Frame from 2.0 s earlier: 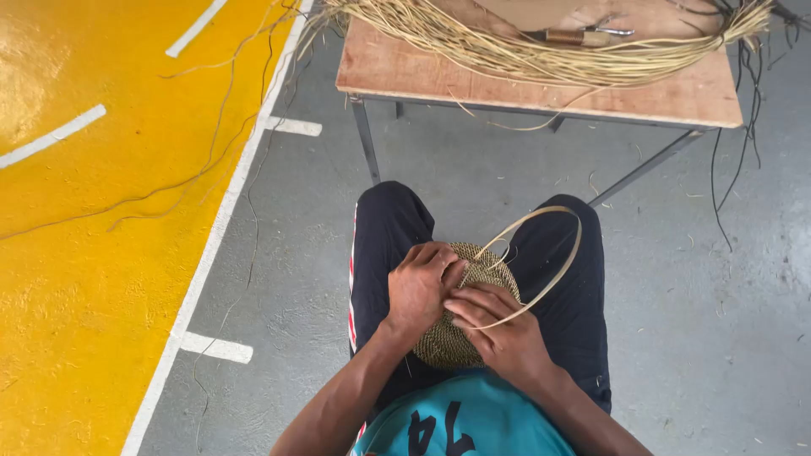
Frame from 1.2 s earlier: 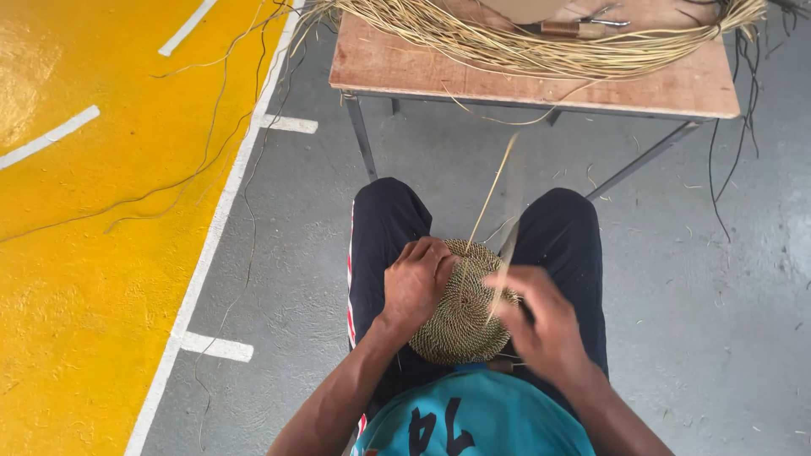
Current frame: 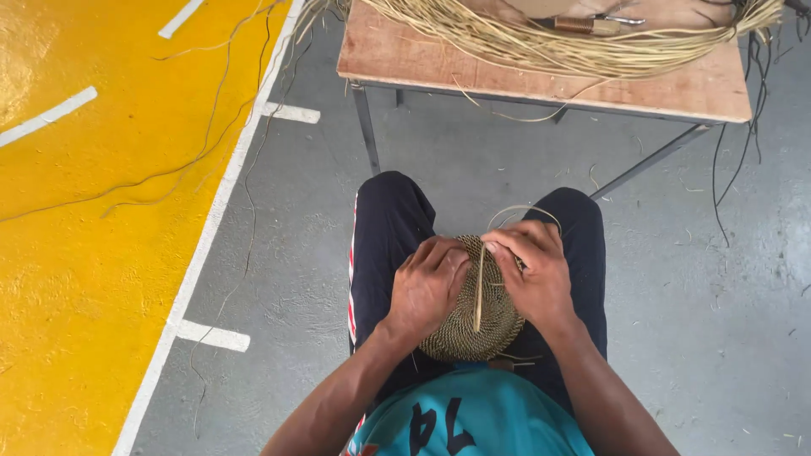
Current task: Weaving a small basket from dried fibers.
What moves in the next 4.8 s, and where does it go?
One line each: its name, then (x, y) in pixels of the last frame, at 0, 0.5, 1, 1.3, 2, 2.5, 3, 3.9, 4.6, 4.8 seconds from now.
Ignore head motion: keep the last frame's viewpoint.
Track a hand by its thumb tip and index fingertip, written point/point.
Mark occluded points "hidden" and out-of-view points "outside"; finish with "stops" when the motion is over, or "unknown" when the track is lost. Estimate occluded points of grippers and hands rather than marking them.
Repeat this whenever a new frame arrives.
long pale weaving strand: (497, 234) (548, 256) (549, 262) (528, 247) (573, 243) (526, 269) (567, 245) (534, 188) (541, 191) (536, 205)
left hand: (468, 264)/(461, 257) (476, 269)/(467, 259) (479, 274)/(470, 261) (474, 269)/(474, 257) (469, 260)/(463, 259) (480, 275)/(465, 270) (478, 271)/(480, 258) (472, 274)/(497, 262) (471, 271)/(488, 251) (467, 272)/(488, 254)
right hand: (492, 247)/(490, 234) (494, 251)/(489, 251) (492, 255)/(487, 257) (536, 247)/(538, 230) (484, 390)/(491, 374) (494, 277)/(505, 270) (492, 286)/(509, 264) (499, 247)/(502, 236) (471, 310)/(475, 287) (476, 309)/(476, 300)

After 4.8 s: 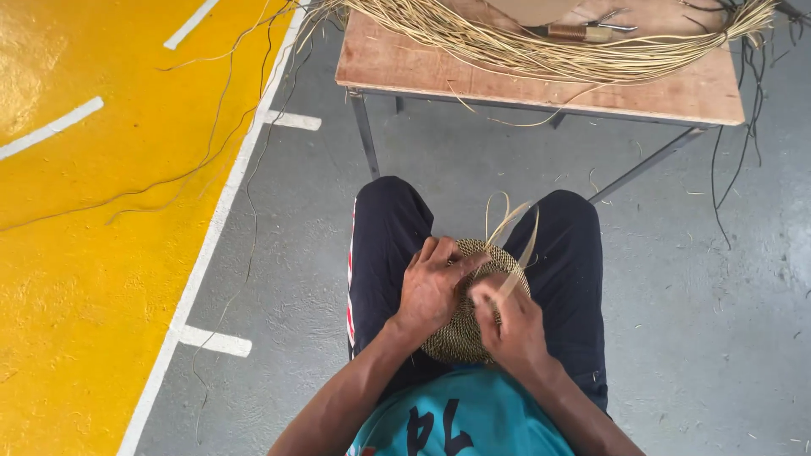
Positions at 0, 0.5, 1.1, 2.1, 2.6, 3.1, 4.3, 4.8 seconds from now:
long pale weaving strand: (533, 208) (555, 196) (543, 180) (573, 183) (542, 167) (508, 215) (525, 247) (527, 227)
left hand: (466, 274)/(487, 256) (465, 277)/(488, 256) (468, 267)/(484, 254) (459, 266)/(465, 253) (462, 264)/(466, 255) (465, 275)/(468, 262) (476, 275)/(478, 257) (468, 272)/(470, 263)
right hand: (475, 310)/(475, 302) (467, 314)/(479, 306) (462, 338)/(461, 315) (481, 306)/(481, 298) (460, 329)/(449, 324) (482, 246)/(482, 235) (485, 262)/(487, 263) (525, 262)/(532, 245)

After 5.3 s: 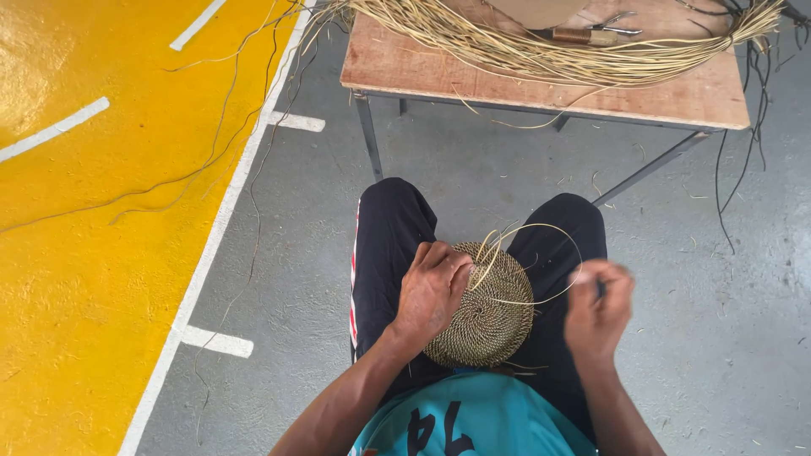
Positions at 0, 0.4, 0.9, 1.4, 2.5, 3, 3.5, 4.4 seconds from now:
small round woven basket: (478, 305) (474, 306) (480, 308) (470, 306) (473, 304) (472, 305) (469, 288) (475, 290)
long pale weaving strand: (568, 238) (549, 196) (516, 180) (495, 190) (511, 169) (494, 148) (589, 235) (647, 254)
left hand: (468, 269)/(468, 264) (468, 271)/(469, 265) (471, 276)/(486, 257) (462, 274)/(477, 254) (466, 276)/(475, 252) (465, 264)/(471, 243) (485, 271)/(493, 237) (482, 267)/(472, 258)
right hand: (578, 273)/(585, 272) (490, 280)/(491, 274) (487, 254)/(486, 248) (478, 294)/(474, 286) (465, 316)/(455, 309) (481, 342)/(475, 311) (497, 274)/(508, 260) (505, 287)/(508, 272)

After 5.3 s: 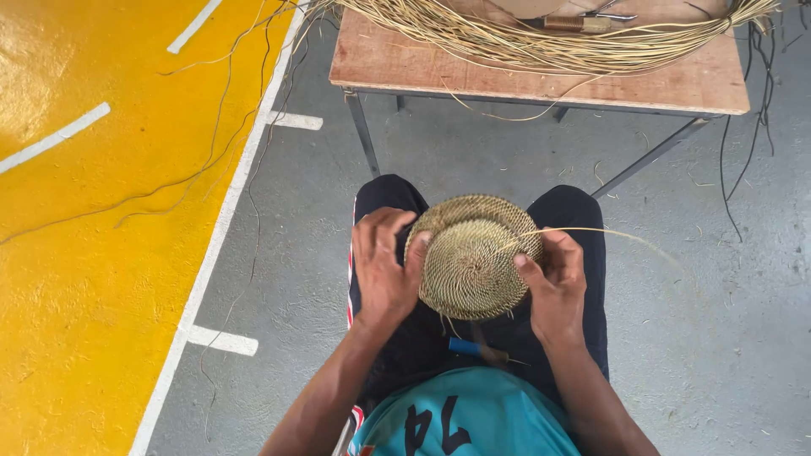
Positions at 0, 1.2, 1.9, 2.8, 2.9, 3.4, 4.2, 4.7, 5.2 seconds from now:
small round woven basket: (474, 257) (483, 215) (506, 227) (465, 235) (466, 236) (489, 239) (497, 232) (466, 219) (404, 222)
long pale weaving strand: (634, 238) (661, 264) (549, 394) (296, 225) (289, 245) (309, 152) (728, 233) (307, 246) (266, 158)
small metal clippers: (612, 16) (612, 16) (612, 16) (612, 16) (612, 16) (612, 16) (612, 16) (612, 16) (581, 28)
left hand: (429, 235)/(407, 214) (429, 229)/(415, 198) (409, 228)/(421, 205) (442, 204)/(451, 198) (445, 209)/(452, 199) (454, 222)/(459, 217) (436, 200)/(435, 189) (469, 250)/(459, 236) (391, 239)/(383, 232)
right hand: (520, 259)/(543, 234) (530, 246)/(550, 215) (558, 238)/(596, 217) (455, 283)/(463, 266) (456, 279)/(463, 260) (515, 233)/(508, 227) (571, 232)/(544, 219) (481, 268)/(482, 246) (584, 30)/(580, 24)

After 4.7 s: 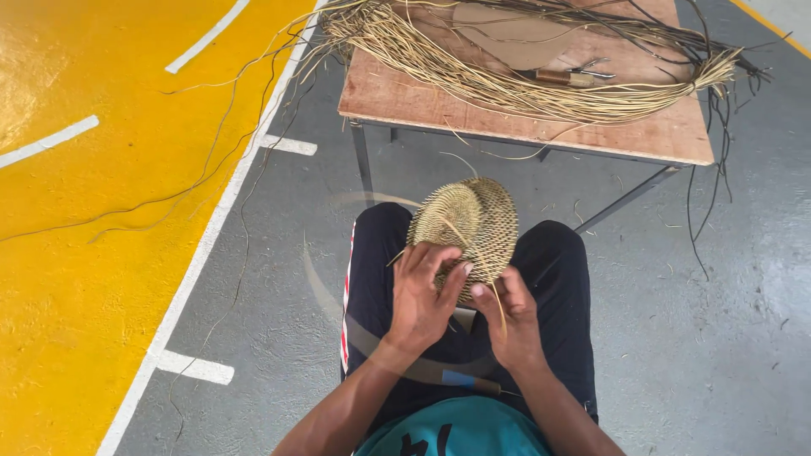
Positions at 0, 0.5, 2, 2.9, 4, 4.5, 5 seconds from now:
small round woven basket: (464, 239) (408, 239) (413, 286) (417, 290) (424, 294) stops
long pale weaving strand: (310, 260) (281, 173) (312, 301) (329, 344) (334, 364) (336, 364) (350, 355)
small metal clippers: (594, 73) (573, 77) (459, 300) (462, 305) (461, 314) (464, 314) (474, 307)
left hand: (467, 267)/(457, 255) (395, 255)/(387, 248) (437, 322)/(433, 310) (440, 329)/(438, 316) stops
right hand: (477, 286)/(478, 266) (569, 77)/(565, 72) (465, 317)/(479, 273) (469, 325)/(476, 290) (466, 331)/(478, 293) (469, 331)/(475, 296) (478, 327)/(474, 294)

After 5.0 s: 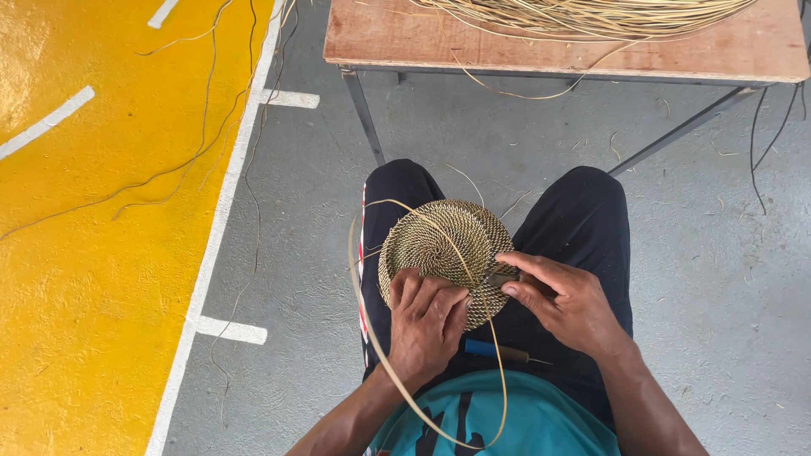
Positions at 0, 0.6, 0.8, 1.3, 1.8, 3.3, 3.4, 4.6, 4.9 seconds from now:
long pale weaving strand: (370, 329) (385, 344) (407, 358) (415, 354) (473, 357) (383, 360) (371, 357) (394, 357) (426, 347)
small metal clippers: (503, 280) (507, 279) (509, 279) (510, 276) (486, 290) stops
right hand: (507, 294)/(502, 258) (514, 292)/(503, 258) (518, 291)/(503, 258) (524, 284)/(506, 255) (493, 297)/(499, 252) stops

